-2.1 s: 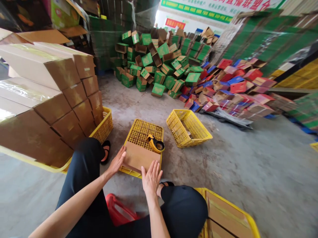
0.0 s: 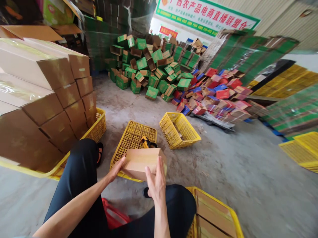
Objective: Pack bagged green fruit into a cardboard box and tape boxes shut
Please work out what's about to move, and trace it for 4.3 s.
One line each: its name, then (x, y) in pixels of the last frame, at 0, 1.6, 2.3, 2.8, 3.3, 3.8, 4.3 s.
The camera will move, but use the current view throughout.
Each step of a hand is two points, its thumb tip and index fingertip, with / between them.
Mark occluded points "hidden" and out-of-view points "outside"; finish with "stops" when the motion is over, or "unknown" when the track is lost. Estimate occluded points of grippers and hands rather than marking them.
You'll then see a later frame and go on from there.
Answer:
small brown taped cardboard box: (144, 164) (131, 156) stops
right hand: (148, 167)/(159, 156) (134, 167)/(137, 156) (146, 165)/(142, 158) unknown

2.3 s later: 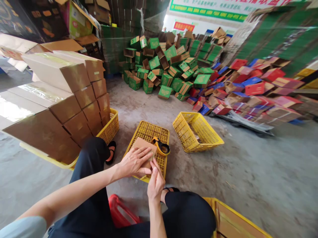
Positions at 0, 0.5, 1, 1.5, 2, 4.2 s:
left hand: (152, 173)/(155, 153) (155, 175)/(157, 152) (152, 174)/(153, 149) (138, 153)/(136, 140) (135, 145)/(136, 141) (127, 144)/(133, 140)

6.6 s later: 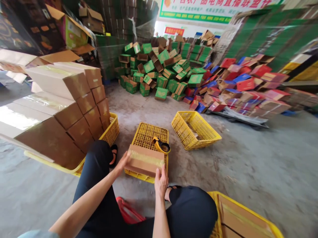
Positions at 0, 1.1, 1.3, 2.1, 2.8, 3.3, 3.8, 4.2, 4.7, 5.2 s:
left hand: (129, 153)/(130, 150) (139, 177)/(142, 163) (140, 174)/(142, 163) (144, 180)/(142, 159) (144, 174)/(144, 154) (142, 165)/(138, 147) (140, 165)/(134, 147) (139, 157)/(137, 150) stops
right hand: (158, 169)/(162, 164) (139, 168)/(141, 162) (139, 167)/(141, 162) (145, 167)/(148, 158) (145, 163)/(144, 155) (150, 159)/(154, 152) (150, 162)/(155, 154) (142, 157)/(142, 152) (138, 156)/(138, 150) (140, 158)/(141, 153)

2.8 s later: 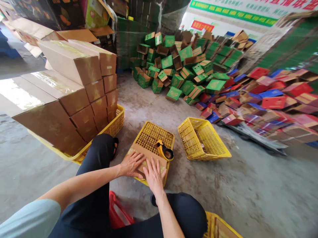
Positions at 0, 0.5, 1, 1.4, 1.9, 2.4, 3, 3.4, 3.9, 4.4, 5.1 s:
left hand: (141, 180)/(145, 158) (142, 170)/(140, 149) (139, 169)/(136, 148) (140, 161)/(139, 152) (138, 159)/(141, 151) (139, 161)/(141, 152) (141, 166)/(142, 155) (140, 166)/(141, 155) (138, 166)/(141, 155) (135, 174)/(140, 162) (139, 175)/(145, 166)
right hand: (145, 168)/(146, 159) (151, 165)/(156, 158) (150, 168)/(158, 161) (144, 161)/(144, 155) (140, 160)/(141, 153) (141, 162)/(142, 156) (147, 168)/(151, 160) (152, 170)/(156, 164) (161, 174)/(160, 167) (149, 180)/(156, 173) (146, 179)/(152, 171)

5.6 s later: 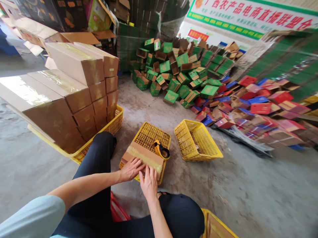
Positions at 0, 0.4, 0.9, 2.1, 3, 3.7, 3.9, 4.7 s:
left hand: (141, 171)/(146, 165) (139, 171)/(143, 161) (136, 162)/(137, 154) (140, 166)/(141, 152) (132, 153)/(129, 143) (132, 152)/(129, 146) unknown
right hand: (140, 172)/(145, 164) (141, 169)/(144, 163) (142, 168)/(145, 163) (137, 160)/(140, 153) (154, 169)/(162, 166) (160, 168)/(157, 167) (159, 168)/(161, 167) (139, 168)/(146, 160)

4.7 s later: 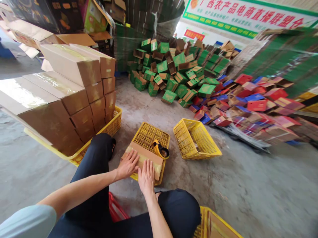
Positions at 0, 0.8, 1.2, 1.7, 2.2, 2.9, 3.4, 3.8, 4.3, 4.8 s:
left hand: (138, 167)/(139, 157) (137, 164)/(139, 154) (137, 164)/(137, 151) (136, 161)/(133, 147) (140, 169)/(144, 160) (135, 157)/(134, 147) (139, 175)/(142, 162) (135, 164)/(135, 152) (130, 151)/(127, 146) unknown
right hand: (139, 168)/(145, 160) (136, 164)/(142, 155) (140, 166)/(147, 157) (148, 166)/(159, 162) (142, 166)/(144, 158) (149, 167)/(157, 161) (138, 172)/(141, 163) (147, 171)/(154, 165) unknown

